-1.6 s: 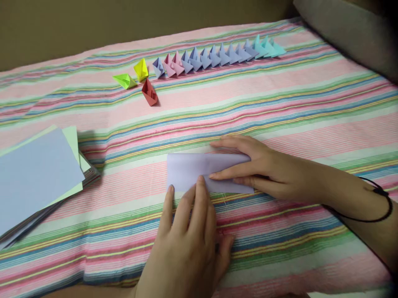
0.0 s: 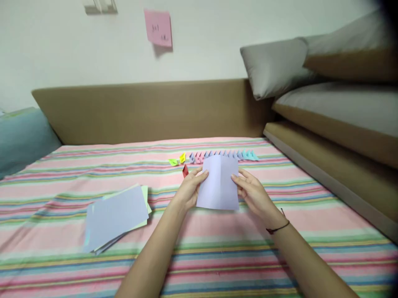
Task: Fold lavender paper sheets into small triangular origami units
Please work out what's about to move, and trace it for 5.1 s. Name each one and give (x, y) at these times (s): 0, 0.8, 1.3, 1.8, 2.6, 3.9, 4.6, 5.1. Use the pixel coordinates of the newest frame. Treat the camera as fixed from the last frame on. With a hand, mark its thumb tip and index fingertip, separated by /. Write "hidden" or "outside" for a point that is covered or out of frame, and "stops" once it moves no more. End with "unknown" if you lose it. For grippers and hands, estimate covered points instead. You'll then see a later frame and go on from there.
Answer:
folded lavender paper sheet: (219, 183) (216, 184) (215, 180) (214, 181) (214, 168) (214, 170) (216, 167) (217, 167)
left hand: (213, 172)/(210, 168) (213, 176)/(216, 180) (210, 173)/(212, 167) (206, 174)/(210, 177) (205, 159)/(208, 158) (207, 161)/(218, 157) (210, 163)/(216, 157) (211, 162)/(216, 157)
right hand: (232, 176)/(229, 169) (220, 173)/(218, 176) (222, 171)/(219, 175) (234, 167)/(230, 170) (224, 167)/(224, 166) (222, 170)/(221, 173) (224, 168)/(224, 164) (227, 166)/(223, 166)

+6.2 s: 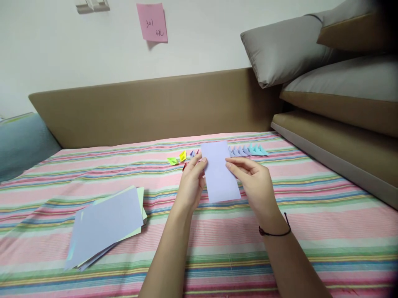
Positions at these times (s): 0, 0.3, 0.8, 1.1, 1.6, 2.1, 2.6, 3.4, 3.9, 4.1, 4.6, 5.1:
folded lavender paper sheet: (220, 171) (239, 163) (212, 161) (213, 160) (209, 159) (214, 170) (213, 177) (216, 171) (219, 171) (222, 173) (219, 156) (208, 160)
left hand: (209, 158)/(212, 153) (221, 161)/(223, 154) (200, 158)/(185, 149) (199, 156)/(188, 148) (209, 155)/(208, 151) (211, 164)/(209, 163) (199, 158)/(202, 165) (224, 162)/(226, 162) (207, 164)/(213, 168) (210, 168)/(214, 170) (168, 152)/(204, 145) (207, 160)/(195, 146)
right hand: (228, 164)/(227, 160) (240, 159)/(237, 155) (239, 154)/(224, 153) (227, 162)/(226, 157) (225, 161)/(222, 157) (225, 165)/(224, 163) (219, 173)/(220, 177) (221, 172)/(225, 177) (230, 167)/(229, 164) (234, 167)/(232, 163) (243, 164)/(235, 154) (239, 165)/(232, 153)

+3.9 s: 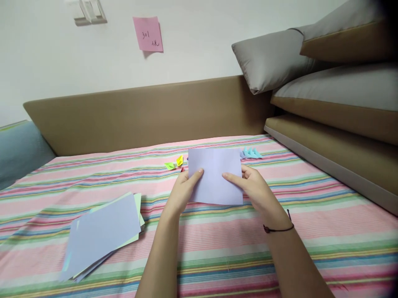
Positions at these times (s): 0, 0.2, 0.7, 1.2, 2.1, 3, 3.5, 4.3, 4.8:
folded lavender paper sheet: (215, 175) (218, 177) (214, 161) (204, 165) (228, 169) (234, 167) (233, 167) (218, 169) (216, 168)
left hand: (203, 169)/(209, 172) (206, 172)/(210, 175) (165, 159)/(200, 151) (203, 165)/(192, 151) (221, 170)/(216, 165) (225, 171)/(224, 164) (226, 170)/(225, 166) (208, 166)/(209, 170) (206, 166)/(207, 168)
right hand: (225, 171)/(224, 168) (228, 171)/(227, 167) (237, 168)/(229, 159) (233, 169)/(226, 158) (226, 167)/(226, 157) (228, 167)/(232, 157) (227, 167)/(231, 157) (230, 169)/(236, 154) (230, 168)/(232, 155)

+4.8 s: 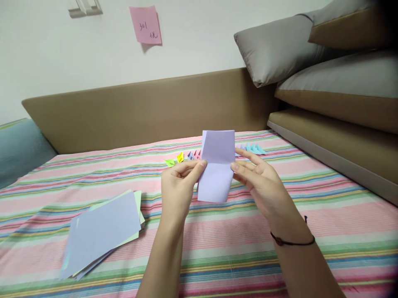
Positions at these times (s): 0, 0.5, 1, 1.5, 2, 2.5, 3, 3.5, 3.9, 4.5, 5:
folded lavender paper sheet: (217, 165) (217, 164) (218, 168) (219, 166) (216, 166) (216, 182) (210, 185) (209, 187) (210, 188) (207, 195) (211, 198)
left hand: (207, 162)/(208, 165) (206, 162)/(207, 165) (209, 164)/(209, 167) (208, 164)/(209, 167) (207, 164)/(208, 166) (215, 166)/(215, 161) (203, 159)/(211, 159) (198, 157)/(207, 163) (201, 162)/(210, 158) (201, 162)/(210, 167) (212, 166)/(219, 172)
right hand: (232, 164)/(234, 151) (228, 167)/(228, 172) (231, 165)/(229, 171) (227, 167)/(228, 175) (224, 168)/(222, 176) (225, 176)/(226, 184) (219, 181)/(224, 191) (218, 182)/(223, 192) (220, 184)/(224, 191) (215, 181)/(212, 172) (218, 173)/(221, 175)

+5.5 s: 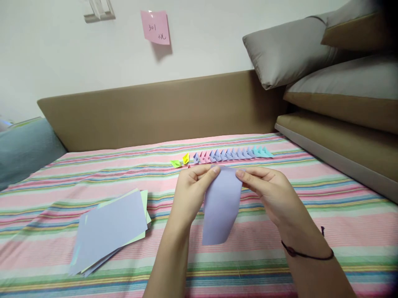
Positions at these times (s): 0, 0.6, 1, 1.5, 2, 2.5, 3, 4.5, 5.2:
folded lavender paper sheet: (221, 203) (230, 176) (247, 183) (237, 189) (222, 198) (220, 197) (218, 193) (215, 184) (224, 193)
left hand: (222, 166)/(226, 176) (226, 178)/(247, 172) (234, 190)/(263, 184) (233, 184)/(258, 175) (215, 164)/(214, 178) (213, 164)/(213, 175) (208, 162)/(210, 171) (203, 160)/(206, 167) (221, 174)/(227, 175)
right hand: (235, 173)/(232, 173) (254, 167)/(252, 167) (264, 168)/(262, 176) (253, 176)/(254, 173) (229, 170)/(223, 178) (228, 172)/(221, 178) (223, 176)/(223, 188) (223, 175)/(218, 178) (229, 176)/(224, 182)

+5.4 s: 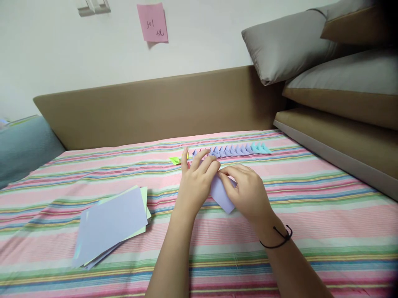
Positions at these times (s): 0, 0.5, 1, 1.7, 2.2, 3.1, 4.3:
folded lavender paper sheet: (220, 190) (217, 188) (217, 181) (221, 177) (219, 174) (215, 187) (217, 174)
left hand: (213, 169)/(221, 170) (212, 170)/(216, 169) (210, 171)/(212, 172) (223, 170)/(220, 168) (214, 165)/(214, 165) (183, 154)/(179, 150) (214, 168)/(218, 171)
right hand: (223, 174)/(218, 179) (221, 175)/(216, 179) (223, 177)/(220, 174) (223, 170)/(226, 165) (222, 175)/(224, 170) (213, 194)/(214, 176) (226, 170)/(220, 171)

